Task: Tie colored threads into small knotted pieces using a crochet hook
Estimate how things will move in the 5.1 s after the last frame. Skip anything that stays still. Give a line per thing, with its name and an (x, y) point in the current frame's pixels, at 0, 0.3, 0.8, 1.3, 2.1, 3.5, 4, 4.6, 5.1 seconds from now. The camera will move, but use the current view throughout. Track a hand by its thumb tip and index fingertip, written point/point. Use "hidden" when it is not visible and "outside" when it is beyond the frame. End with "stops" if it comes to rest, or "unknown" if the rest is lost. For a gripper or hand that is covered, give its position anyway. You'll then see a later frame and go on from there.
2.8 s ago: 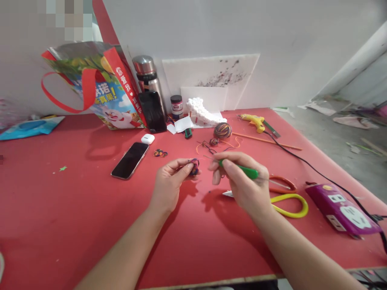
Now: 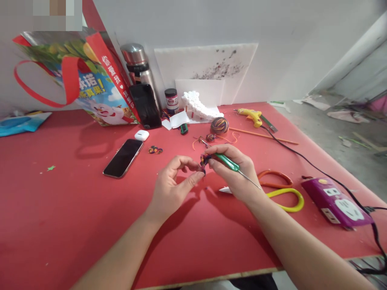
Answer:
green-handled crochet hook: (227, 162) (226, 164) (221, 165) (220, 176) (243, 180) (237, 158) (190, 187) (187, 187) (196, 177)
small multicolored knotted thread piece: (204, 163) (201, 162) (201, 161) (197, 157) (195, 160) (187, 154) (182, 151) (176, 150) (170, 149)
left hand: (202, 170)/(196, 168) (204, 170)/(197, 169) (199, 168)/(196, 169) (196, 166)/(193, 165) (197, 166)/(193, 166) (189, 160)/(184, 158) (185, 157)/(179, 155) (179, 154)/(174, 154) (174, 152)/(167, 152)
right hand: (209, 161)/(207, 154) (206, 162)/(207, 155) (204, 164)/(202, 158) (202, 172)/(197, 166) (220, 166)/(208, 166) (225, 142)/(212, 159) (182, 197)/(199, 219) (181, 202)/(183, 196) (201, 174)/(186, 177)

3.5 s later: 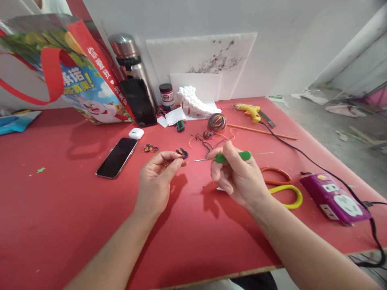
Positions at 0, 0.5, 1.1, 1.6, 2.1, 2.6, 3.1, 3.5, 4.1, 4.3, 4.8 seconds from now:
green-handled crochet hook: (233, 157) (184, 189) (182, 187) (191, 178) (204, 166) (198, 168) (202, 178) (224, 162) (229, 173) (229, 174) (205, 152)
small multicolored knotted thread piece: (182, 153) (176, 151) (169, 149) (164, 148) (174, 152) (172, 151) (174, 152) (180, 154) (186, 156) (184, 155) (179, 154)
left hand: (184, 159)/(179, 158) (180, 156)/(173, 155) (173, 153)/(168, 153) (168, 152)/(161, 151) (180, 157)/(171, 155) (178, 156)/(171, 154) (179, 156)/(173, 156) (184, 160)/(178, 158) (187, 163)/(182, 163) (186, 161)/(181, 160) (182, 158)/(176, 158)
right hand: (220, 140)/(208, 158) (176, 200)/(194, 221) (175, 205)/(178, 197) (196, 174)/(181, 177) (196, 161)/(197, 162) (193, 167)/(198, 171) (187, 178)/(186, 185) (210, 155)/(201, 156) (203, 167)/(199, 167) (201, 164)/(196, 170) (201, 154)/(203, 158)

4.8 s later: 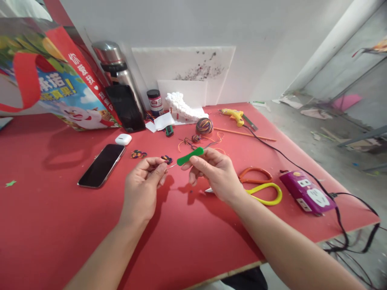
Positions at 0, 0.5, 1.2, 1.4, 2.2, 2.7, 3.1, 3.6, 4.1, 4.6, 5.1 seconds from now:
green-handled crochet hook: (190, 156) (190, 157) (188, 159) (199, 172) (220, 174) (219, 175) (219, 178) (218, 179) (217, 181) (214, 185) (215, 185)
small multicolored knotted thread piece: (167, 160) (165, 158) (169, 159) (171, 162) (182, 169) (179, 170) (180, 170) (180, 171) (179, 170) stops
left hand: (170, 164)/(164, 164) (167, 163)/(161, 162) (171, 165)/(165, 165) (173, 165)/(169, 167) (179, 168)/(175, 168) (173, 164)/(174, 167) (174, 165)/(176, 167) (174, 165)/(177, 167) (175, 166)/(176, 166) (179, 169)/(174, 167) (178, 168)/(174, 167)
right hand: (187, 158)/(189, 162) (203, 146)/(200, 151) (198, 148)/(195, 157) (174, 175)/(175, 172) (196, 166)/(188, 172) (195, 165)/(186, 172) (193, 170)/(185, 179) (192, 171)/(184, 180) (192, 171)/(182, 179) (190, 174)/(180, 181) (193, 173)/(182, 177)

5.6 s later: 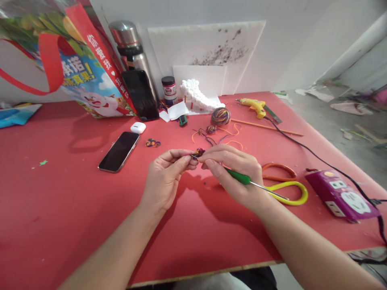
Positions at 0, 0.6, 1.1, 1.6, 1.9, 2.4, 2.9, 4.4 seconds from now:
green-handled crochet hook: (235, 175) (235, 175) (234, 175) (235, 175) (235, 175) (234, 175) (227, 181) (214, 178)
right hand: (209, 162)/(199, 167) (208, 163)/(198, 167) (209, 163)/(198, 165) (208, 163)/(197, 166) (208, 163)/(197, 166) (208, 164)/(197, 168) (204, 168)/(191, 168) (197, 174)/(194, 160)

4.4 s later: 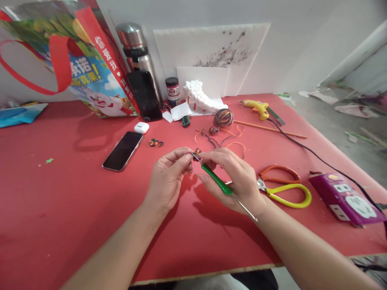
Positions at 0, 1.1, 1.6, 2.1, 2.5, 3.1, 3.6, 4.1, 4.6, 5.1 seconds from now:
green-handled crochet hook: (217, 179) (231, 183) (230, 168) (231, 161) (233, 168) (233, 167) (235, 165) (234, 167) (232, 168) (229, 169)
small multicolored knotted thread piece: (197, 155) (201, 162) (201, 158) stops
left hand: (197, 154)/(191, 151) (202, 159)/(197, 159) (196, 155)/(193, 156) (197, 156)/(194, 156) (198, 158)/(195, 157) (202, 158)/(197, 156) (199, 154)/(196, 156) (195, 153)/(193, 155) (198, 155)/(196, 157) (200, 156)/(197, 159)
right hand: (200, 174)/(198, 160) (203, 169)/(202, 160) (207, 160)/(204, 154) (214, 154)/(211, 151) (208, 162)/(202, 148) (205, 160)/(208, 162) (209, 160)/(208, 161) (207, 162)/(209, 166) (207, 161)/(207, 163) (206, 163)/(205, 164)

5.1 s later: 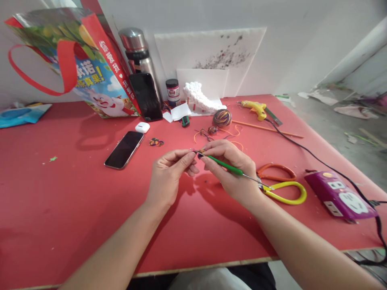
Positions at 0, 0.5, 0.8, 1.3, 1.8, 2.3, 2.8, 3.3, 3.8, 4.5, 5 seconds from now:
green-handled crochet hook: (226, 165) (220, 172) (220, 170) (220, 170) (221, 169) (219, 170) (219, 171) (218, 172) (219, 171) (214, 172) (213, 173)
small multicolored knotted thread piece: (199, 154) (197, 153) (194, 153) (193, 153) (194, 152) (194, 153) (193, 154) (193, 154) (194, 155) (195, 154) (191, 155)
left hand: (198, 153)/(196, 157) (195, 153)/(194, 154) (193, 151)/(190, 152) (191, 151)/(188, 148) (190, 149)/(186, 149) (184, 153)/(190, 151) (191, 149)/(187, 156) (194, 153)/(189, 152) (191, 152)/(187, 153) (194, 153)/(191, 151) (188, 152)/(185, 151)
right hand: (203, 160)/(203, 160) (202, 164)/(200, 161) (205, 165)/(200, 163) (207, 163)/(198, 164) (208, 162)/(200, 162) (206, 163)/(199, 162) (205, 165)/(198, 163) (205, 165)/(198, 164) (205, 164)/(198, 163) (203, 167)/(194, 161) (200, 170)/(192, 161)

